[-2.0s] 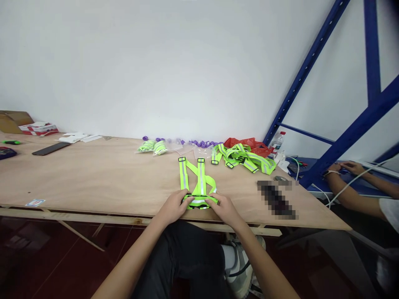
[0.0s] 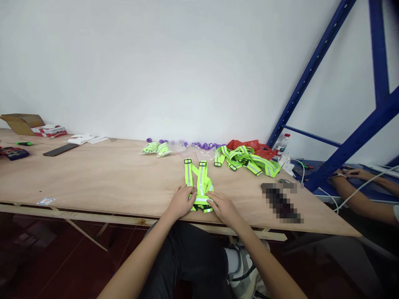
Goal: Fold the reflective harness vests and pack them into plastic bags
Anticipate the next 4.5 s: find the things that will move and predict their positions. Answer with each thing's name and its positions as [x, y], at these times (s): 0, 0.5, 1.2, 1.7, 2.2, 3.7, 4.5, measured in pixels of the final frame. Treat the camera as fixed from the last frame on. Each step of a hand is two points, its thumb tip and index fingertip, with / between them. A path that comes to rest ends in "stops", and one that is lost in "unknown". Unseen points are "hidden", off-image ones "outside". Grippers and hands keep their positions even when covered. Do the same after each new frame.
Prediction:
neon green reflective harness vest: [200, 189] [201, 188] [201, 187] [199, 183] [198, 181] [212, 198] [211, 195]
left hand: [196, 192]/[196, 197] [196, 193]/[198, 194] [197, 208]/[199, 198] [197, 188]/[194, 193] [194, 179]/[192, 181] [212, 229]/[214, 201] [213, 210]/[206, 204]
right hand: [208, 200]/[204, 195] [201, 220]/[200, 194] [203, 210]/[201, 197] [206, 189]/[205, 192] [204, 181]/[205, 183] [217, 223]/[215, 205] [219, 197]/[219, 205]

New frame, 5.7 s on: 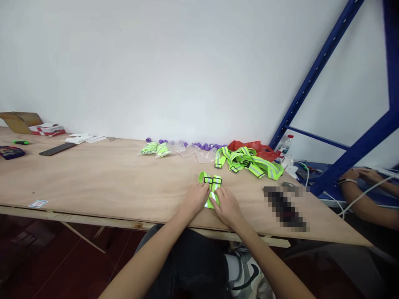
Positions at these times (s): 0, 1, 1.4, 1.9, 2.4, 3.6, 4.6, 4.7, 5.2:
neon green reflective harness vest: [211, 189] [212, 202] [212, 201] [210, 199] [211, 199] [209, 198] [206, 182] stops
left hand: [208, 190]/[208, 192] [210, 212]/[205, 210] [209, 192]/[206, 195] [205, 186]/[202, 181] [206, 190]/[204, 190] [207, 198]/[207, 179] [175, 162]/[175, 161] [175, 161]/[175, 160] [179, 158]/[181, 156]
right hand: [212, 196]/[215, 197] [213, 213]/[216, 211] [214, 191]/[214, 196] [215, 187]/[213, 184] [217, 187]/[215, 193] [205, 205]/[203, 189] [203, 188]/[202, 175] [202, 193]/[201, 175] [204, 188]/[201, 176]

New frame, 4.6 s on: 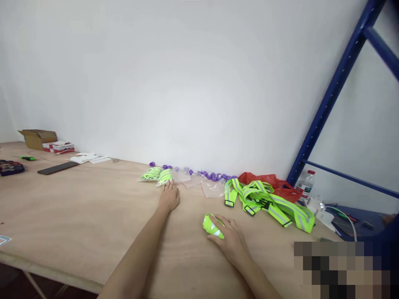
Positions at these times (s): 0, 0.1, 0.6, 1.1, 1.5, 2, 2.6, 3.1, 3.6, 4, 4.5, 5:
neon green reflective harness vest: [213, 227] [212, 228] [213, 229] [211, 228] [211, 226] [209, 223] [212, 214] [219, 209] [218, 211] [210, 218] [212, 217] [226, 213]
clear plastic zip bag: [181, 174] [181, 174] [181, 174] [181, 176] [181, 179] [189, 187] [192, 195] [192, 198] [192, 195] [187, 191] [186, 204] [227, 192]
left hand: [176, 194]/[177, 192] [176, 192]/[176, 191] [182, 188]/[183, 185] [182, 188]/[184, 183] [183, 188]/[188, 180] [187, 199]/[197, 195] [194, 207]/[198, 204] [197, 214]/[195, 217] [198, 212]/[198, 215] [198, 206]/[197, 209] [205, 216]/[205, 221] [215, 224]/[207, 231]
right hand: [209, 236]/[207, 215] [208, 244]/[207, 216] [211, 236]/[207, 217] [210, 234]/[206, 216] [209, 232]/[206, 215] [207, 227]/[205, 212] [210, 218]/[210, 204] [216, 211]/[219, 199] [214, 214]/[216, 201] [208, 222]/[207, 208] [207, 222]/[210, 201] [227, 204]/[225, 200]

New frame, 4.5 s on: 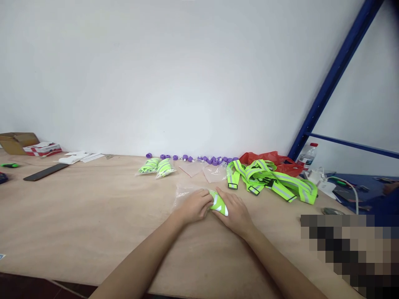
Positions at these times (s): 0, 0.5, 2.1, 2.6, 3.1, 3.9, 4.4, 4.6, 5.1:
neon green reflective harness vest: [218, 203] [232, 198] [230, 199] [221, 192] [220, 194] [213, 186] [211, 182] [210, 181] [222, 190]
clear plastic zip bag: [190, 196] [231, 178] [221, 178] [208, 176] [208, 176] [208, 179] [213, 182] [212, 181] [223, 192]
left hand: [211, 203]/[211, 208] [222, 211]/[215, 219] [237, 206]/[233, 196] [222, 190]/[217, 184] [222, 191]/[219, 186] [223, 190]/[218, 185] [231, 198]/[225, 192] [229, 198]/[224, 194] [228, 212]/[228, 206]
right hand: [213, 209]/[214, 188] [233, 190]/[230, 184] [235, 189]/[224, 194] [223, 199]/[223, 189] [222, 198]/[223, 194] [227, 196]/[232, 189] [225, 202]/[224, 197] [225, 204]/[221, 198] [237, 191]/[230, 189]

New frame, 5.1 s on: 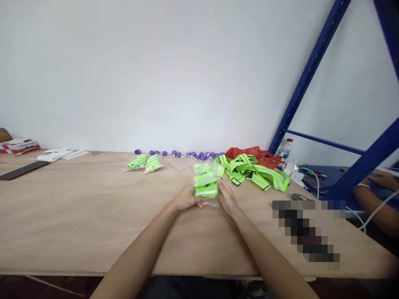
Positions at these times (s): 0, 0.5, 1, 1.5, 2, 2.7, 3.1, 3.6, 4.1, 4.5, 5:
neon green reflective harness vest: [206, 181] [208, 182] [203, 184] [215, 199] [202, 210] [203, 212] [202, 213] [212, 237] stops
clear plastic zip bag: [206, 183] [208, 184] [203, 184] [215, 197] [203, 208] [203, 209] [203, 211] [211, 237] stops
left hand: [209, 200]/[210, 195] [207, 190]/[204, 194] [202, 182]/[203, 185] [190, 172]/[195, 175] [201, 184]/[203, 187] [201, 183]/[199, 184] [202, 183]/[200, 187] [204, 194]/[203, 200] [204, 198]/[201, 203] [204, 199]/[202, 203] [203, 202]/[201, 204]
right hand: [218, 181]/[213, 180] [215, 181]/[210, 181] [210, 188]/[211, 179] [221, 178]/[220, 177] [213, 182]/[213, 186] [212, 184]/[212, 185] [210, 185]/[210, 185] [203, 196]/[204, 199] stops

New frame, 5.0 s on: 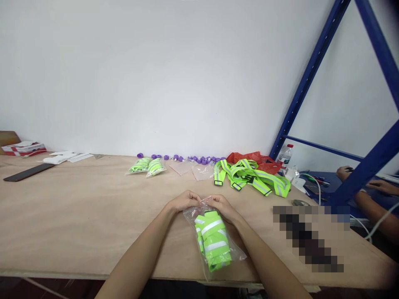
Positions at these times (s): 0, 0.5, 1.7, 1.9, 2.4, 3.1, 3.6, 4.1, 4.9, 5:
neon green reflective harness vest: [213, 240] [213, 240] [203, 233] [203, 234] [202, 225] [201, 226] [201, 226] [201, 220] [202, 213] [200, 212]
clear plastic zip bag: [213, 239] [213, 239] [204, 232] [204, 233] [202, 224] [201, 225] [201, 225] [201, 219] [202, 209] [201, 209]
left hand: [204, 206]/[202, 208] [207, 204]/[205, 207] [203, 203]/[201, 205] [205, 203]/[202, 204] [202, 192]/[196, 196] [206, 195]/[202, 199] [205, 195]/[200, 197] [199, 187]/[197, 196] [203, 202]/[196, 207] [202, 201]/[192, 207]
right hand: [205, 202]/[203, 204] [203, 201]/[203, 205] [207, 201]/[210, 204] [205, 202]/[208, 205] [209, 198]/[211, 201] [207, 199]/[209, 202] [208, 198]/[208, 200] [211, 195]/[209, 198] [215, 189]/[212, 193] [216, 187]/[212, 191]

